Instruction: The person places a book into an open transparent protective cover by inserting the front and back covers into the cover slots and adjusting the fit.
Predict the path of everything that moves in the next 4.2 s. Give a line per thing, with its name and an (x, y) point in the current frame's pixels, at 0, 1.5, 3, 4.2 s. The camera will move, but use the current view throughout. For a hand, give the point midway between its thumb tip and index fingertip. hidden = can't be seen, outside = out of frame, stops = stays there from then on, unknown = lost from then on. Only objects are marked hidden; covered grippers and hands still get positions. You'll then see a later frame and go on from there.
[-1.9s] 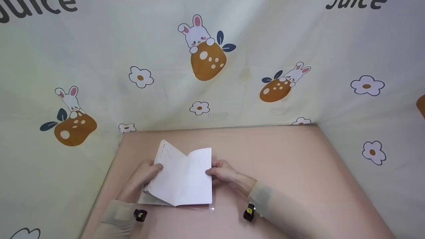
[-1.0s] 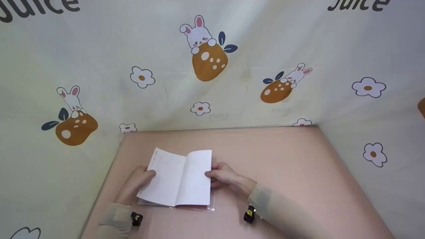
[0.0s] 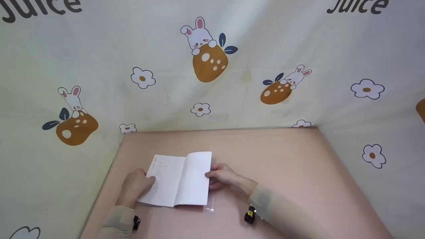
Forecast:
pink and yellow paperback book: (178, 181) (174, 180) (170, 179) (169, 180)
transparent plastic book cover: (189, 193) (189, 193) (197, 190) (198, 189)
left hand: (146, 182) (183, 166) (188, 174) (183, 177)
right hand: (201, 178) (190, 173) (201, 171) (200, 176)

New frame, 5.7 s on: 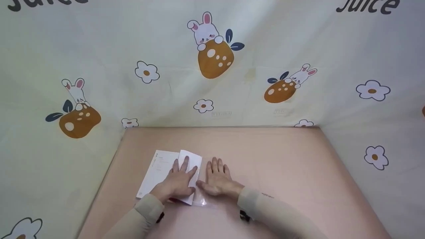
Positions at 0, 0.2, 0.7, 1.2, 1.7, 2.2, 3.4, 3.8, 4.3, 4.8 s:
left hand: (193, 180) (193, 184) (193, 182) (194, 182) (190, 176) (190, 171) (199, 173) (201, 175) (202, 185) (201, 194)

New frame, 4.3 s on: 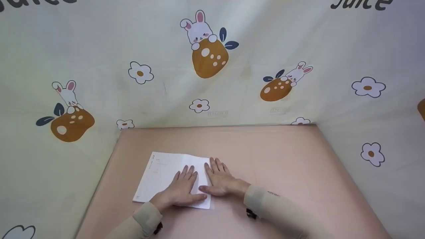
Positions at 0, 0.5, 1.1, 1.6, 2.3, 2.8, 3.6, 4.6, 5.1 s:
pink and yellow paperback book: (174, 179) (174, 179) (175, 179) (175, 175) (169, 170) (167, 173) stops
transparent plastic book cover: (197, 185) (196, 183) (193, 182) (190, 174) (177, 166) (167, 173) stops
left hand: (199, 186) (199, 195) (196, 197) (194, 187) (181, 169) (170, 165) (156, 184) (168, 185) (176, 180)
right hand: (200, 177) (204, 174) (215, 167) (217, 165) stops

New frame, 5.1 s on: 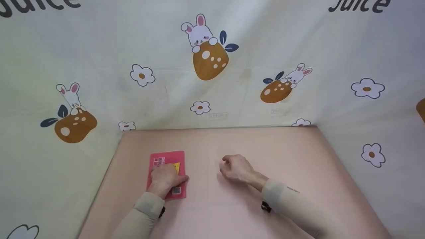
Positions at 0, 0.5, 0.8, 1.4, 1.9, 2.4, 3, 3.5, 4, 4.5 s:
pink and yellow paperback book: (167, 175) (167, 174) (164, 173) (161, 169) (158, 162) (158, 156) (167, 151) (178, 152) (187, 153) (195, 153)
transparent plastic book cover: (167, 175) (167, 174) (164, 173) (161, 169) (158, 162) (158, 156) (167, 151) (178, 152) (187, 153) (195, 153)
left hand: (177, 181) (178, 180) (176, 179) (172, 170) (161, 168) (160, 164) (167, 158) (176, 154) (183, 151) (190, 150)
right hand: (219, 166) (217, 166) (217, 168) (215, 169) (215, 169) (212, 169) (211, 166) (209, 164) (205, 161) (202, 158)

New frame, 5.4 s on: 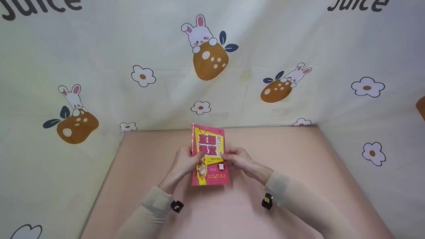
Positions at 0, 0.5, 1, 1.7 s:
pink and yellow paperback book: (209, 155) (219, 158) (227, 163) (233, 171)
transparent plastic book cover: (209, 155) (219, 158) (227, 163) (233, 171)
left hand: (200, 152) (206, 155) (211, 162) (217, 172)
right hand: (219, 158) (229, 160) (237, 163) (242, 170)

